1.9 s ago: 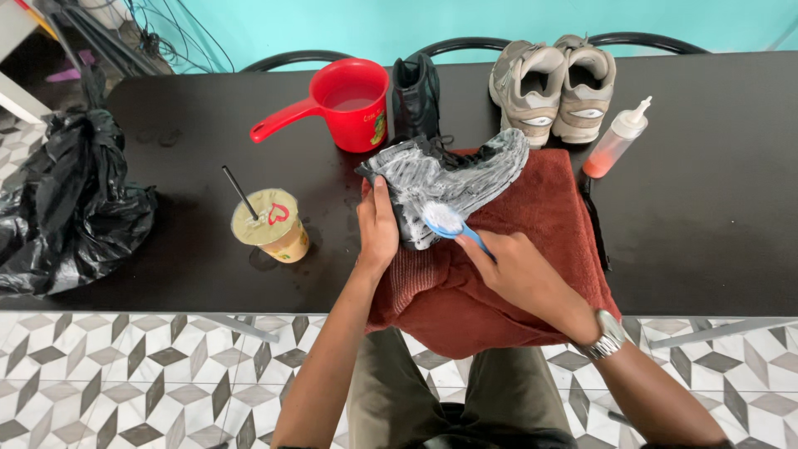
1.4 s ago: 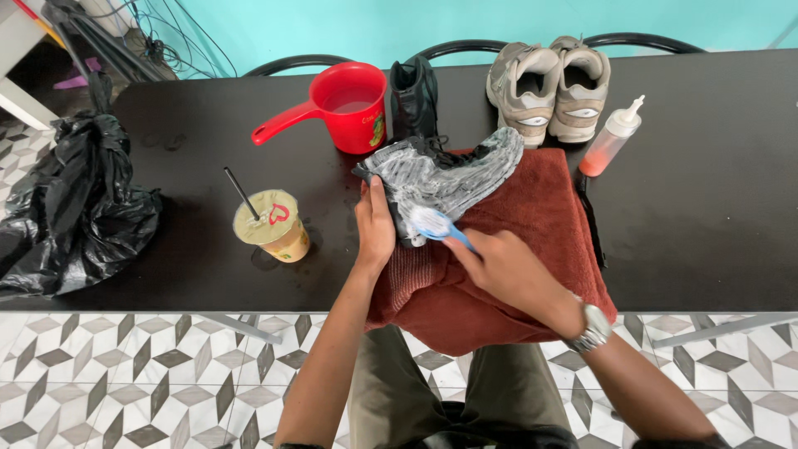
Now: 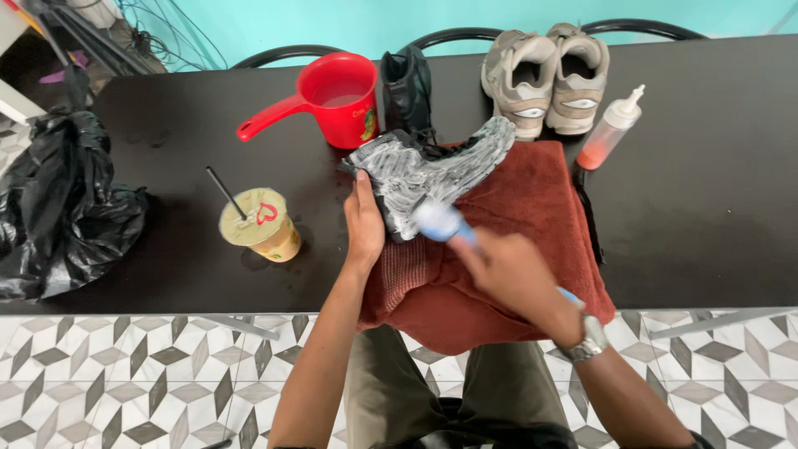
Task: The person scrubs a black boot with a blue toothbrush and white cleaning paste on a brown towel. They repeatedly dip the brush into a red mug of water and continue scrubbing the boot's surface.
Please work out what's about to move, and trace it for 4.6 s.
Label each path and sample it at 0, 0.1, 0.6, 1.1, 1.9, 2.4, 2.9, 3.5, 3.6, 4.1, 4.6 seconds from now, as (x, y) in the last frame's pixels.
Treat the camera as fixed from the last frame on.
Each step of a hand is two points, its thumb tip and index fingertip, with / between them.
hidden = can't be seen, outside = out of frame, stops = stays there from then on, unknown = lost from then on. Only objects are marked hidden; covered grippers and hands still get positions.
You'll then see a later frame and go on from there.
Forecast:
blue brush with white bristles: (459, 229) (473, 215) (448, 249) (509, 198) (532, 170) (536, 138) (539, 144) (525, 165) (530, 148) (515, 182) (487, 204)
right hand: (455, 248)/(478, 260) (470, 235)/(493, 255) (448, 264)/(469, 276) (508, 212)/(524, 239) (533, 181)/(548, 213) (542, 147)/(557, 183) (546, 153)/(553, 194) (525, 174)/(531, 212) (532, 159)/(536, 197) (516, 191)/(525, 224) (481, 219)/(494, 245)

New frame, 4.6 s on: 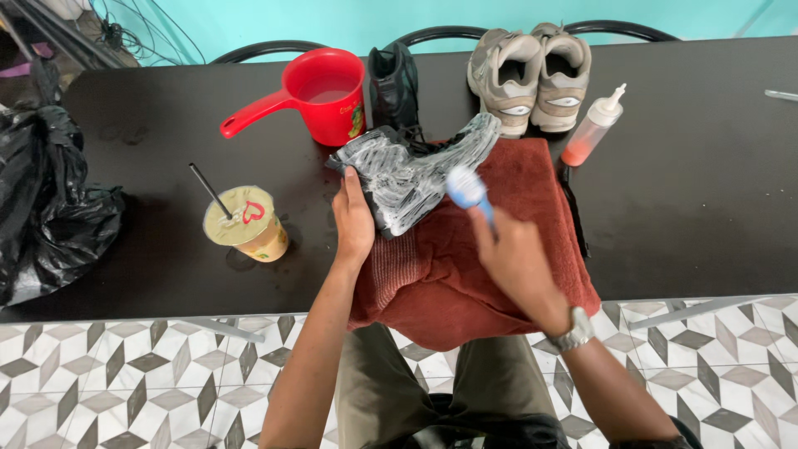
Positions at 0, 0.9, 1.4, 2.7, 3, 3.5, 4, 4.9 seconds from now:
blue brush with white bristles: (479, 201) (446, 229) (440, 238) (521, 160) (491, 193) (454, 221) (452, 195) (440, 225)
right hand: (473, 216)/(486, 241) (437, 246)/(455, 270) (439, 250)/(460, 273) (526, 171)/(541, 204) (489, 209)/(506, 237) (453, 233)/(476, 254) (449, 217)/(471, 239) (445, 234)/(481, 250)

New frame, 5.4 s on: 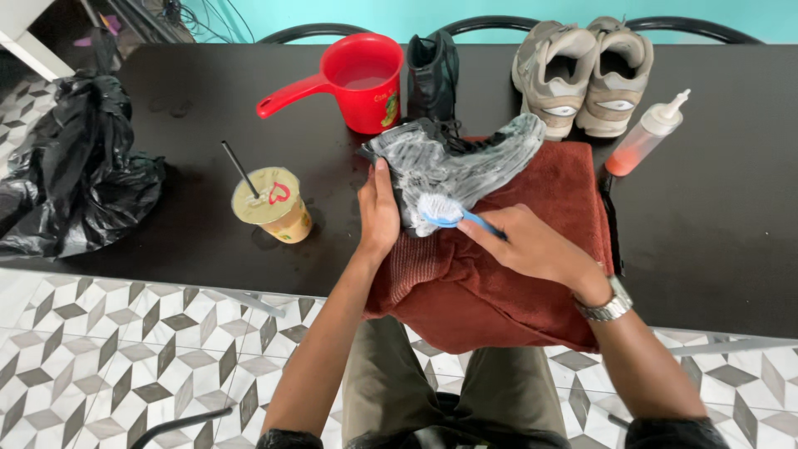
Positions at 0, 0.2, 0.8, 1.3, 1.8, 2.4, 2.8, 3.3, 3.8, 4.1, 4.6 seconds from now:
soapy black boot: (449, 167) (449, 165) (448, 173) (446, 183) (445, 191) (455, 174) (451, 174) (453, 181) (453, 175) (455, 171) (453, 177)
blue brush with white bristles: (461, 216) (459, 195) (440, 172) (429, 160) (429, 173) (445, 184) (454, 213) (461, 168) (497, 208) (458, 192) (516, 202)
left hand: (381, 159)/(387, 162) (380, 161)/(396, 161) (382, 166)/(395, 164) (378, 169)/(393, 164) (382, 170)/(391, 165) (387, 173)/(398, 169) (379, 166)/(392, 164) (387, 173)/(398, 166) stops
right hand: (466, 225)/(503, 250) (459, 212)/(498, 232) (435, 186)/(480, 209) (426, 170)/(463, 199) (433, 180)/(470, 204) (446, 186)/(497, 205) (452, 222)/(502, 238) (459, 173)/(496, 205) (499, 215)/(538, 243) (460, 196)/(494, 229) (513, 215)/(538, 250)

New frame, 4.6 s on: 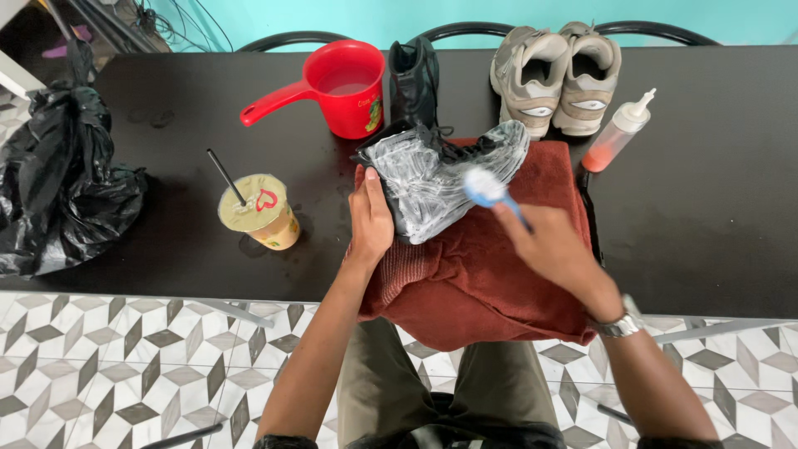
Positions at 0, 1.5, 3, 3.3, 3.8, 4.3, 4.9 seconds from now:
soapy black boot: (439, 178) (440, 178) (446, 176) (449, 182) (462, 190) (470, 191) (430, 200)
blue brush with white bristles: (501, 200) (431, 236) (426, 255) (483, 243) (505, 254) (509, 259) (583, 201)
left hand: (371, 175)/(384, 172) (374, 171)/(385, 203) (375, 170)/(387, 201) (383, 170)/(393, 195) (416, 195)/(404, 163) (419, 167)/(415, 155) (365, 137)/(386, 152)
right hand: (499, 212)/(524, 245) (432, 246)/(469, 254) (429, 264)/(462, 270) (485, 258)/(512, 273) (507, 264)/(523, 279) (509, 272)/(517, 281) (582, 218)/(591, 243)

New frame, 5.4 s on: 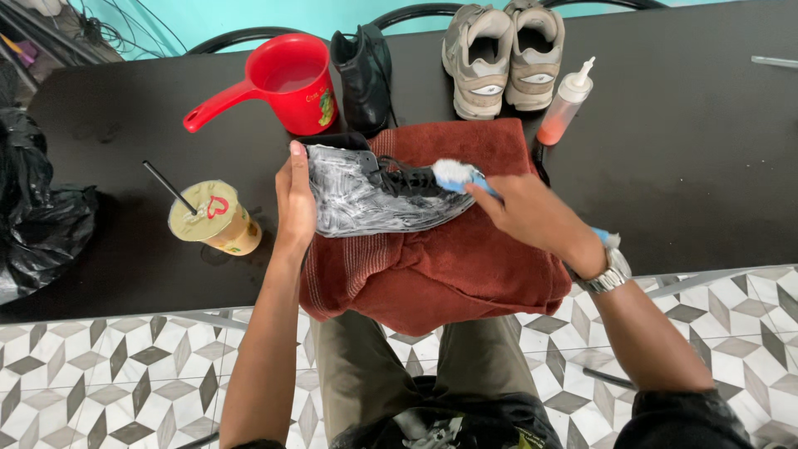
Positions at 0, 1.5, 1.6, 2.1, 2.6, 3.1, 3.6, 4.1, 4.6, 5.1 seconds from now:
soapy black boot: (380, 196) (376, 180) (376, 178) (378, 174) (379, 173) (383, 192) stops
blue brush with white bristles: (474, 183) (509, 175) (494, 183) (499, 182) (501, 178) (493, 182) (490, 183) (463, 145) (487, 167) (500, 151)
left hand: (296, 154)/(313, 148) (299, 124)/(308, 144) (301, 118)/(309, 141) (300, 116)/(304, 142) (300, 114)/(302, 142) (296, 154)/(306, 149) (297, 152)/(304, 145) (296, 154)/(302, 148) (297, 146)/(302, 142) (296, 145)/(302, 143)
right hand: (474, 189)/(503, 213) (511, 183)/(520, 217) (496, 191)/(505, 224) (493, 194)/(510, 223) (495, 189)/(510, 219) (489, 193)/(511, 221) (484, 195)/(509, 221) (460, 151)/(486, 177) (484, 175)/(508, 207) (501, 156)/(512, 191)

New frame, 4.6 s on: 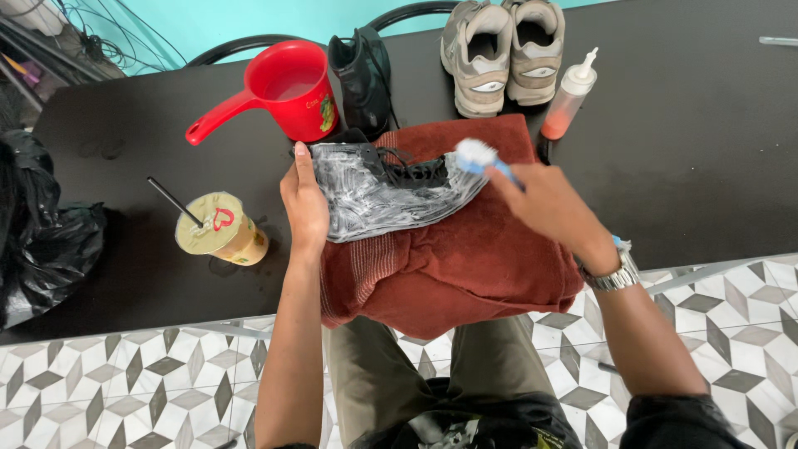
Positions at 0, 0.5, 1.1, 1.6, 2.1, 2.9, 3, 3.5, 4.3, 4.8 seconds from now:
soapy black boot: (387, 193) (389, 193) (385, 190) (384, 193) (385, 192) (381, 184) (381, 184) (380, 180) stops
blue brush with white bristles: (493, 166) (505, 149) (515, 151) (494, 178) (481, 188) (489, 198) (498, 185) (479, 202) (468, 191) (488, 162)
left hand: (299, 154)/(304, 150) (299, 153)/(304, 150) (294, 152)/(306, 153) (297, 158)/(313, 159) (298, 161)/(313, 161) (291, 143)/(307, 150) (292, 142)/(307, 152) (289, 141)/(307, 158) (287, 156)/(310, 165) (292, 156)/(308, 180)
right hand: (490, 175)/(516, 206) (506, 154)/(519, 189) (519, 158)/(526, 193) (489, 187)/(505, 212) (482, 200)/(504, 222) (486, 210)/(504, 234) (493, 197)/(510, 225) (475, 215)/(497, 241) (470, 201)/(489, 228) (488, 168)/(510, 204)

